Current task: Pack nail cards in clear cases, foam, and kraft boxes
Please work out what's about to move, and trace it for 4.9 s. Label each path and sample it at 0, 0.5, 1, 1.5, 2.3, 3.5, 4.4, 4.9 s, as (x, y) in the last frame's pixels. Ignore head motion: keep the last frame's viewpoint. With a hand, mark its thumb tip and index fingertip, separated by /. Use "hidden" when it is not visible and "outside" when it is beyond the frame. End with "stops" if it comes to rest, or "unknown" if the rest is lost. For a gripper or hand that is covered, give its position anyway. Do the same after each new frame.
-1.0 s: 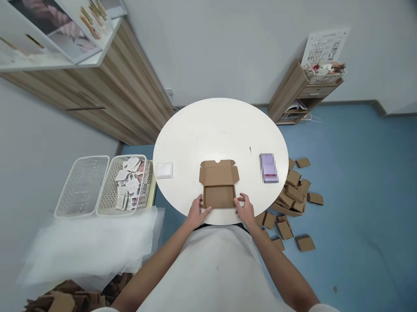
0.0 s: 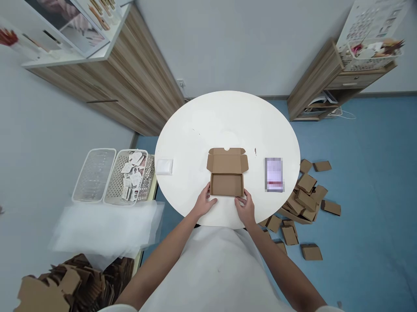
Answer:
white foam-wrapped packet: (164, 166) (164, 166) (164, 168) (169, 168) (187, 173) (227, 188) (224, 185) (224, 185)
left hand: (215, 199)/(209, 182) (205, 199)/(199, 182) (160, 173)/(153, 165) (162, 174)/(162, 167) (179, 181)/(179, 172) (220, 206)/(224, 193) (215, 202)/(212, 188) (199, 167)/(204, 169)
right hand: (237, 200)/(244, 190) (231, 208)/(241, 197) (181, 193)/(184, 184) (168, 169)/(174, 168) (188, 177)/(192, 173) (232, 198)/(231, 194) (233, 199)/(237, 189) (256, 164)/(248, 163)

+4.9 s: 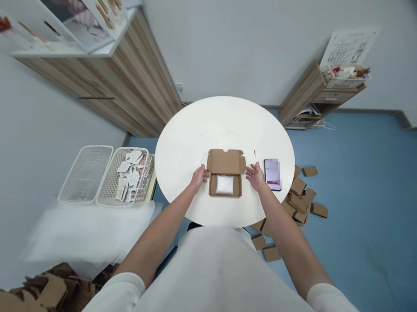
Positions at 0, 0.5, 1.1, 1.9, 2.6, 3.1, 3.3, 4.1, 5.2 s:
kraft cardboard box: (225, 177) (225, 172) (224, 182) (222, 182) (204, 193) (205, 195) (206, 195) (207, 203) (205, 197)
left hand: (202, 165)/(206, 167) (201, 156)/(212, 159) (212, 187)/(212, 180) (213, 204)/(208, 180) (189, 190)/(192, 183) (191, 192)/(193, 179) (191, 192)/(194, 181) (188, 200)/(194, 192) (191, 201)/(192, 190)
right hand: (257, 163)/(248, 163) (251, 156)/(239, 158) (239, 188)/(237, 182) (232, 202)/(238, 185) (220, 194)/(218, 190) (221, 193)/(218, 191) (222, 195)/(219, 189) (225, 202)/(224, 192) (221, 203)/(220, 196)

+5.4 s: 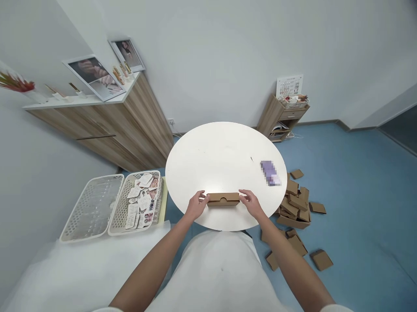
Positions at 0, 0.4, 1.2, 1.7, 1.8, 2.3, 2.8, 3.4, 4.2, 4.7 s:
kraft cardboard box: (223, 199) (223, 199) (225, 203) (227, 206) (234, 205) (299, 203) (337, 196) (327, 182) hidden hidden
left hand: (209, 198)/(207, 194) (213, 202)/(212, 196) (223, 213)/(209, 199) (223, 207)/(213, 201) (229, 203)/(220, 198) (295, 200)/(280, 189) (336, 194)/(322, 184) (297, 201)/(286, 198) (217, 228)/(213, 222) (161, 252)/(159, 245)
right hand: (240, 197)/(238, 192) (237, 198)/(237, 192) (232, 207)/(237, 197) (237, 208)/(241, 198) (249, 203)/(250, 198) (313, 209)/(317, 202) (347, 209)/(356, 207) (311, 214)/(306, 204) (235, 222)/(230, 221) (179, 234)/(177, 232)

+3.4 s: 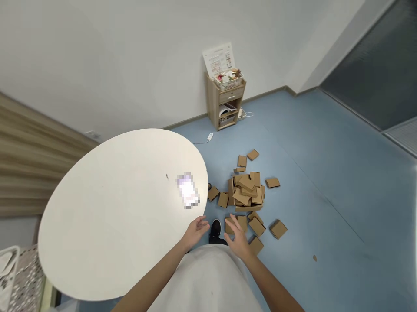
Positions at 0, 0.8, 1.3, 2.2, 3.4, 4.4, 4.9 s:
nail card with dark red nails: hidden hidden hidden hidden outside (57, 310) (93, 275)
left hand: (209, 225)/(207, 218) outside outside outside outside outside/(50, 296) (76, 275)/(89, 262)
right hand: (227, 234)/(225, 220) outside/(109, 301) outside (8, 302)/(4, 296) outside outside/(77, 308) (103, 274)/(97, 268)

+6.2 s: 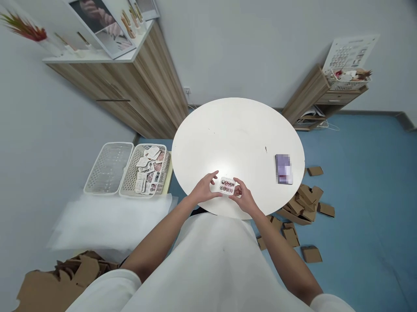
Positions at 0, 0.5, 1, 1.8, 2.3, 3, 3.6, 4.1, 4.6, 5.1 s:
nail card with dark red nails: (227, 186) (202, 184) (190, 181) (188, 174) (185, 166) stops
left hand: (222, 196)/(220, 173) (197, 192)/(199, 175) (185, 189)/(187, 174) (186, 189)/(188, 179) (183, 180)/(183, 172) (184, 180)/(184, 171) (184, 191)/(183, 181) (190, 216)/(190, 206) (121, 240)/(120, 228) (112, 228)/(110, 216)
right hand: (230, 197)/(233, 180) (207, 192)/(210, 175) (195, 189)/(196, 174) (191, 188)/(193, 177) (187, 181)/(187, 172) (186, 180)/(188, 171) (195, 192)/(195, 180) (203, 210)/(198, 202) (154, 225)/(148, 215) (121, 214)/(125, 211)

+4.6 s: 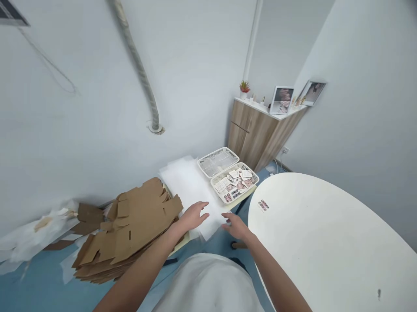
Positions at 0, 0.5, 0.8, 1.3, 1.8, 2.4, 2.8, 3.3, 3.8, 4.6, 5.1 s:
clear plastic case: hidden hidden hidden hidden (214, 171) (216, 172) (234, 208) (284, 251) (333, 293) (339, 289) (336, 293)
left hand: (208, 213)/(210, 204) (208, 200)/(210, 191) (210, 186)/(211, 178) (215, 176)/(214, 169) (214, 177)/(215, 171) (216, 176)/(210, 166) (231, 202)/(230, 201) (274, 246)/(270, 234) (314, 278)/(322, 278) (333, 282)/(327, 280) (332, 284)/(325, 285)
right hand: (223, 226)/(221, 214) (215, 196)/(213, 196) (218, 180)/(218, 179) (216, 172)/(217, 167) (215, 173)/(217, 169) (222, 173)/(220, 170) (240, 202)/(243, 197) (297, 265)/(298, 263) (356, 311)/(352, 301) (352, 310)/(351, 298) outside/(348, 294)

